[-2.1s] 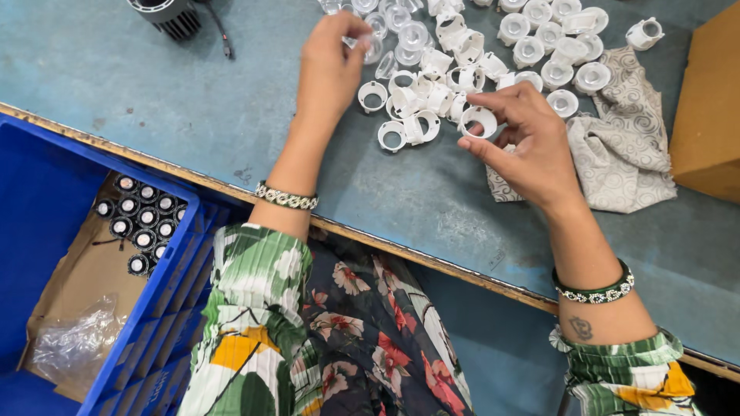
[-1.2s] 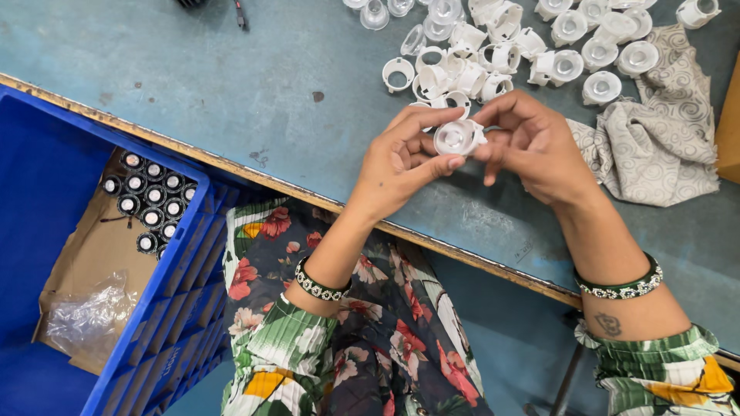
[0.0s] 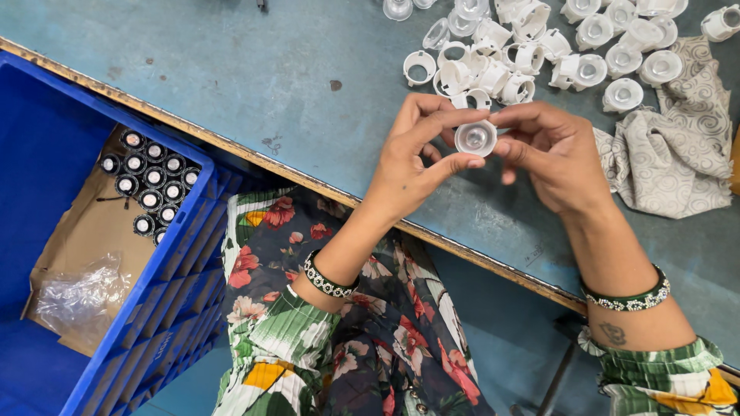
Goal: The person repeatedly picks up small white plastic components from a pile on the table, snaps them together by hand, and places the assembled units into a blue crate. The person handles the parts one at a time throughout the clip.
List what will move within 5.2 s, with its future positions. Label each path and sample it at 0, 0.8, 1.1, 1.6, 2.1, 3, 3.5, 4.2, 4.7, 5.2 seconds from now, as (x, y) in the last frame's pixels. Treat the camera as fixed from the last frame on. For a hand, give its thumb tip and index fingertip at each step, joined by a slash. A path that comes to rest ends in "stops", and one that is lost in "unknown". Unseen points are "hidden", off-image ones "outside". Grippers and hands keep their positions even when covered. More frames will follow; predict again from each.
white plastic lens holder: (476, 138) (482, 133) (484, 142) (476, 134) (487, 139) (567, 78) (634, 80) (642, 78) (648, 78) (648, 78)
clear plastic lens: (475, 139) (484, 139) (485, 146) (474, 136) (486, 141) (568, 85) (638, 80) (649, 76) (657, 72) (657, 72)
white plastic lens holder: (564, 72) (564, 72) (564, 72) (564, 72) (564, 72) (564, 72) (564, 72) (574, 78) (553, 107) (510, 120)
clear plastic lens: hidden hidden hidden hidden hidden hidden hidden (460, 1) (484, 78) (491, 122)
left hand: (478, 164)/(479, 113) (476, 146)/(474, 115) (473, 146)/(474, 122) (462, 131)/(467, 115) (477, 157)/(480, 131) (456, 132)/(455, 95) (446, 134)/(452, 118) (462, 26)/outside (489, 93)/(490, 49) (498, 149)/(498, 103)
right hand: (499, 146)/(495, 120) (497, 140)/(506, 123) (495, 143)/(491, 125) (491, 139)/(481, 115) (510, 119)/(488, 118) (562, 95)/(589, 92) (606, 84)/(632, 57) (557, 98)/(573, 53) (552, 99)/(541, 74) (525, 113)/(510, 100)

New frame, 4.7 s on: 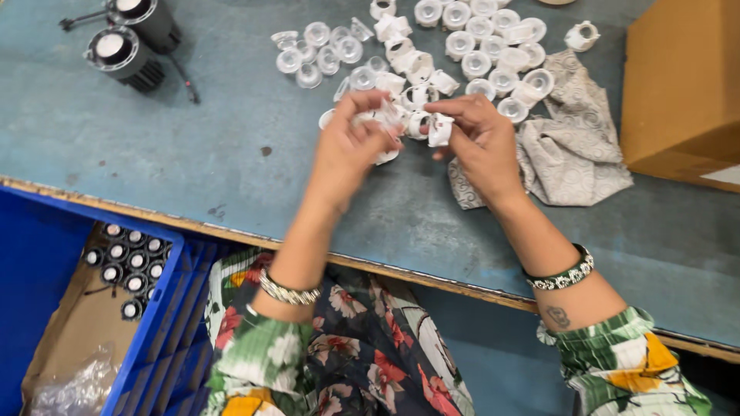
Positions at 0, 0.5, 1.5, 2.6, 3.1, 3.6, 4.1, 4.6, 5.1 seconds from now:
white plastic lens holder: (439, 131) (407, 147) (394, 146) (385, 152) (393, 149) (395, 152) (394, 157) (396, 155) (393, 164)
clear plastic lens: (387, 118) (397, 151) (400, 150) (397, 152) (412, 151) (413, 154) (410, 159) (411, 157) (409, 166)
left hand: (394, 129)/(386, 95) (409, 171)/(398, 135) (407, 173)/(391, 134) (409, 170)/(387, 134) (405, 161)/(388, 132) (403, 163)/(393, 140) (400, 164)/(395, 149) (403, 163)/(398, 141) (399, 166)/(398, 152)
right hand: (446, 124)/(431, 107) (428, 139)/(415, 131) (426, 153)/(415, 128) (420, 154)/(409, 128) (421, 147)/(414, 132) (418, 145)/(413, 134) (415, 150)/(410, 140) (421, 144)/(416, 138) (413, 151)/(413, 148)

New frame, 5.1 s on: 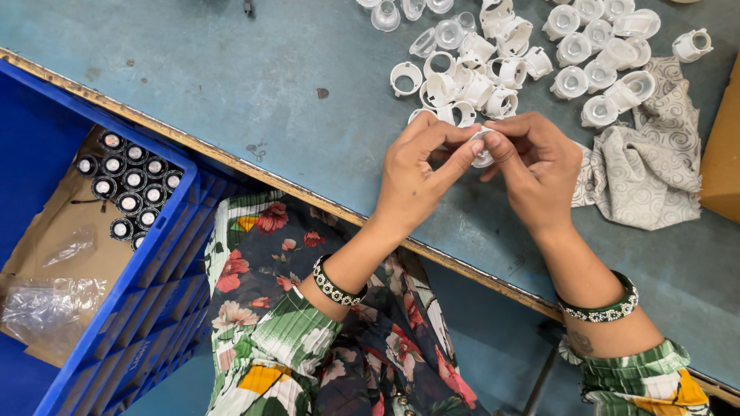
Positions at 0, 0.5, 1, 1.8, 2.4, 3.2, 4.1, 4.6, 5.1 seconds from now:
white plastic lens holder: (483, 146) (480, 143) (484, 129) (487, 132) (490, 134) (482, 127) (487, 141) (491, 133) (473, 130)
clear plastic lens: (482, 150) (479, 148) (471, 133) (472, 133) (474, 135) hidden (487, 150) (488, 136) (468, 133)
left hand: (475, 148)/(476, 131) (472, 144)/(474, 130) (475, 144)/(472, 113) (474, 152)/(472, 112) (477, 156)/(477, 113) (487, 166)/(496, 129) (478, 150)/(477, 132) (489, 155)/(483, 114) (462, 132)/(466, 109)
right hand: (491, 134)/(488, 129) (493, 133)/(489, 126) (490, 148)/(499, 135) (483, 153)/(496, 117) (483, 154)/(499, 120) (491, 146)/(491, 116) (496, 139)/(499, 128) (509, 125)/(500, 119) (489, 141)/(482, 115)

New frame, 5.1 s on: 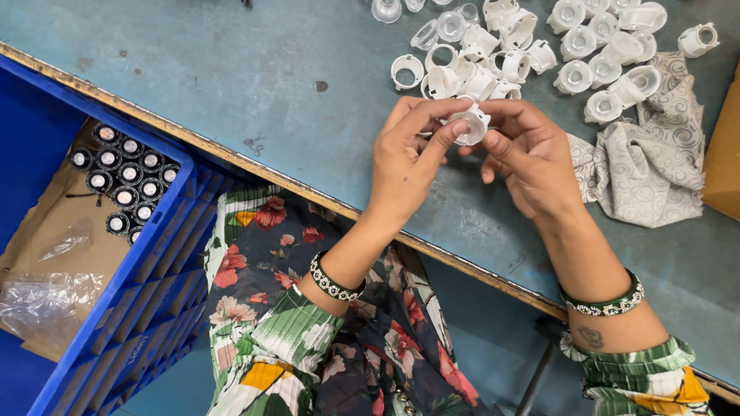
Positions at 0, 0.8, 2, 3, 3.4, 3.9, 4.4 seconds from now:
white plastic lens holder: (473, 125) (483, 125) (489, 131) (492, 126) (485, 122) (481, 124) (477, 131)
clear plastic lens: (467, 127) (466, 126) (473, 134) (486, 131) (486, 130) (479, 127) (477, 129)
left hand: (461, 127)/(466, 103) (473, 142)/(470, 104) (482, 159)/(479, 110) (494, 156)/(486, 107) (475, 140)/(472, 108) (467, 127)/(466, 110) (455, 116)/(463, 118)
right hand: (489, 136)/(481, 109) (480, 147)/(489, 116) (493, 151)/(500, 114) (496, 128)/(491, 103) (492, 127)/(487, 105) (492, 125)/(486, 101) (479, 148)/(495, 125)

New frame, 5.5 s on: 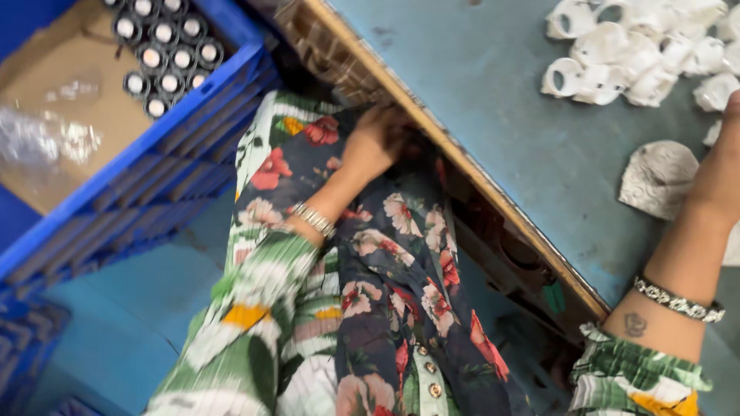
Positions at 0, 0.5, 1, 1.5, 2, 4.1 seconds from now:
left hand: (402, 140)/(404, 126) (435, 128)/(436, 105) (436, 119)/(432, 100) (383, 125)/(376, 119) (359, 155)/(362, 144) (418, 242)/(429, 210)
right hand: (739, 105)/(729, 98) (729, 139)/(721, 136) (737, 130)/(730, 128) (720, 115)/(715, 114) (718, 103)/(717, 101) (665, 99)/(673, 97)

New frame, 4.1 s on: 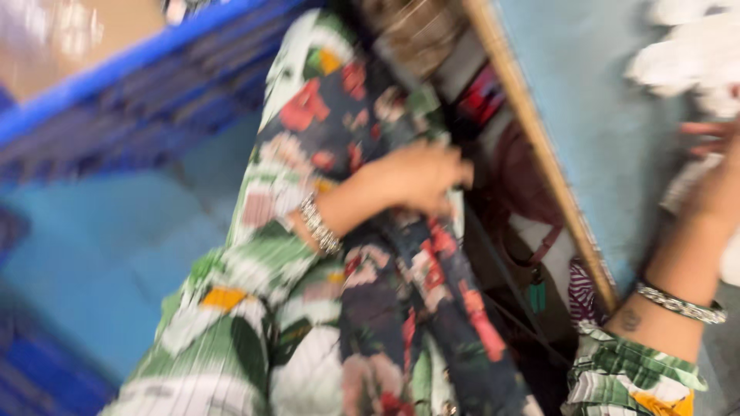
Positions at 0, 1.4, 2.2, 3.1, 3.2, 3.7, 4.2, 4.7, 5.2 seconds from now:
white plastic lens holder: hidden outside (729, 118) (719, 115) (715, 116) (696, 113) (699, 109) (699, 113) (706, 119)
clear plastic lens: hidden outside (712, 111) (699, 109) (698, 110) (686, 116) (694, 119) (695, 123) (705, 128)
left hand: (449, 214)/(466, 184) (734, 131)/outside (703, 135)/outside (708, 132)/outside (707, 133)/outside (691, 137)/outside (692, 121)/(720, 88) (692, 119)/(719, 92) (717, 123)/outside
right hand: (729, 115)/(735, 115) (712, 135)/outside (706, 138)/(732, 108) (696, 133)/(714, 105) (691, 134)/(710, 105) (676, 132)/(673, 101) (695, 117)/(690, 97) (693, 124)/(690, 96) (708, 116)/(693, 100)

